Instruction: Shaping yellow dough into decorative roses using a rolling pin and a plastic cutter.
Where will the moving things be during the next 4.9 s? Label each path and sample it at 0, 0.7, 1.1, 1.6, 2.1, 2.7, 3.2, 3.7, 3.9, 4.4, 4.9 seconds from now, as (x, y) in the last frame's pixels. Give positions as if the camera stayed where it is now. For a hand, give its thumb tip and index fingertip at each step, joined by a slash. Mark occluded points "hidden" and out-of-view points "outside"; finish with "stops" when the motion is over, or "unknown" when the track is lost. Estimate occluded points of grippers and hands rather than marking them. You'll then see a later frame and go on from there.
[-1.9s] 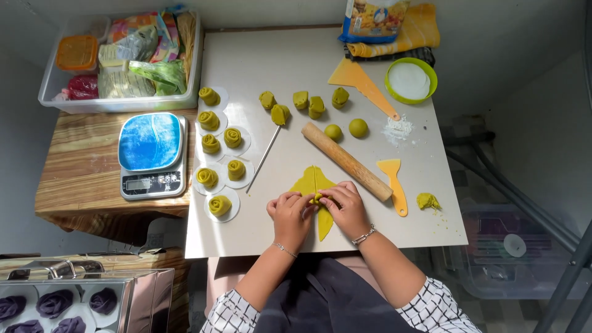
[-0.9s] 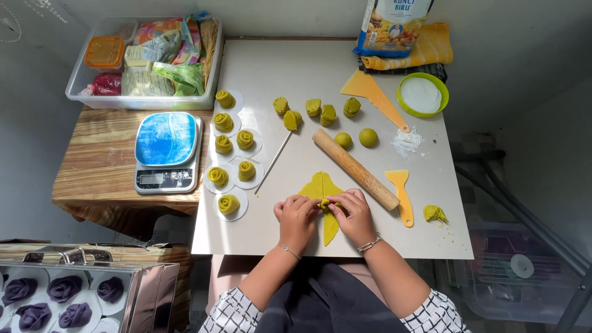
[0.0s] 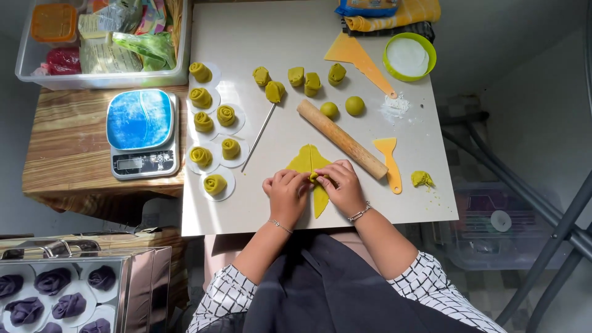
right hand: (318, 177)/(315, 172) (321, 170)/(319, 168) (323, 169)/(319, 168) (322, 171)/(318, 170) (322, 171)/(318, 171) (321, 174)/(319, 170) (321, 173)/(317, 171) (341, 166)/(339, 160) (373, 168)/(374, 161) (402, 179)/(411, 174) (398, 177)/(404, 176)

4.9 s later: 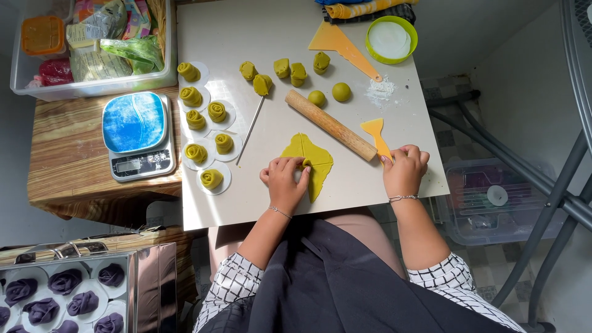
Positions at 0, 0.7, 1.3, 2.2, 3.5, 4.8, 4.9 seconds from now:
small orange plastic scraper: (380, 142) (381, 135) (360, 185) (344, 179) (333, 192) (378, 174) (378, 174)
left hand: (307, 168)/(303, 161) (307, 169)/(302, 161) (305, 168)/(302, 161) (305, 168)/(302, 160) (316, 201)/(306, 179) (302, 182)/(303, 179) (300, 180)/(301, 177)
right hand: (386, 158)/(392, 156) (394, 150)/(399, 148) (371, 190)/(371, 178) (356, 186)/(355, 176) (344, 193)/(342, 184) (324, 170)/(322, 167) (322, 168)/(322, 167)

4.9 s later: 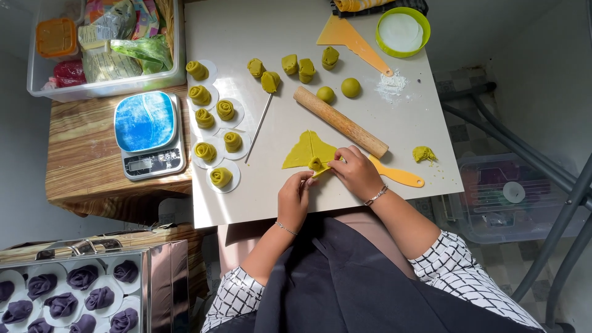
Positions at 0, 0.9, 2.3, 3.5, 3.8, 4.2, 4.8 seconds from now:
left hand: (311, 179)/(311, 176) (312, 163)/(302, 163) (316, 165)/(311, 158) (310, 166)/(313, 160) (309, 167)/(308, 157) (305, 162)/(304, 157) (306, 166)/(309, 155)
right hand: (333, 167)/(332, 166) (324, 160)/(323, 156) (322, 157)/(321, 153) (318, 170)/(314, 158) (315, 169)/(312, 158) (316, 169)/(312, 161) (318, 167)/(318, 159)

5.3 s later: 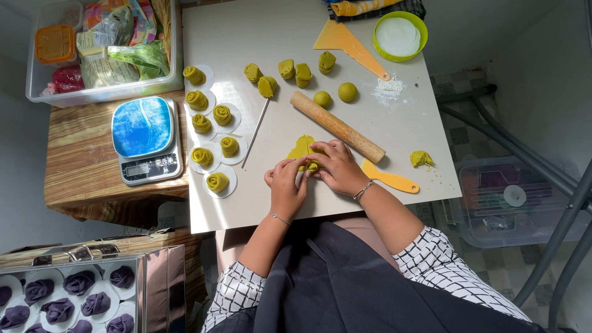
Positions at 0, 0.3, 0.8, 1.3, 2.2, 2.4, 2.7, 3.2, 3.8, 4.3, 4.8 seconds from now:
left hand: (307, 172)/(306, 158) (309, 172)/(306, 162) (308, 173)/(307, 164) (308, 173)/(307, 162) (307, 174)/(302, 164) (308, 179)/(302, 165) (312, 186)/(304, 168) (324, 198)/(305, 175) (325, 200)/(309, 175) (324, 201)/(315, 177) (312, 177)/(301, 164)
right hand: (314, 174)/(309, 158) (314, 175)/(311, 161) (314, 173)/(315, 162) (320, 170)/(320, 164) (328, 179)/(322, 165) (328, 182)/(318, 169) (331, 177)/(319, 164) (335, 176)/(319, 169) (337, 176)/(323, 165) (333, 178)/(318, 163) (333, 179)/(318, 164)

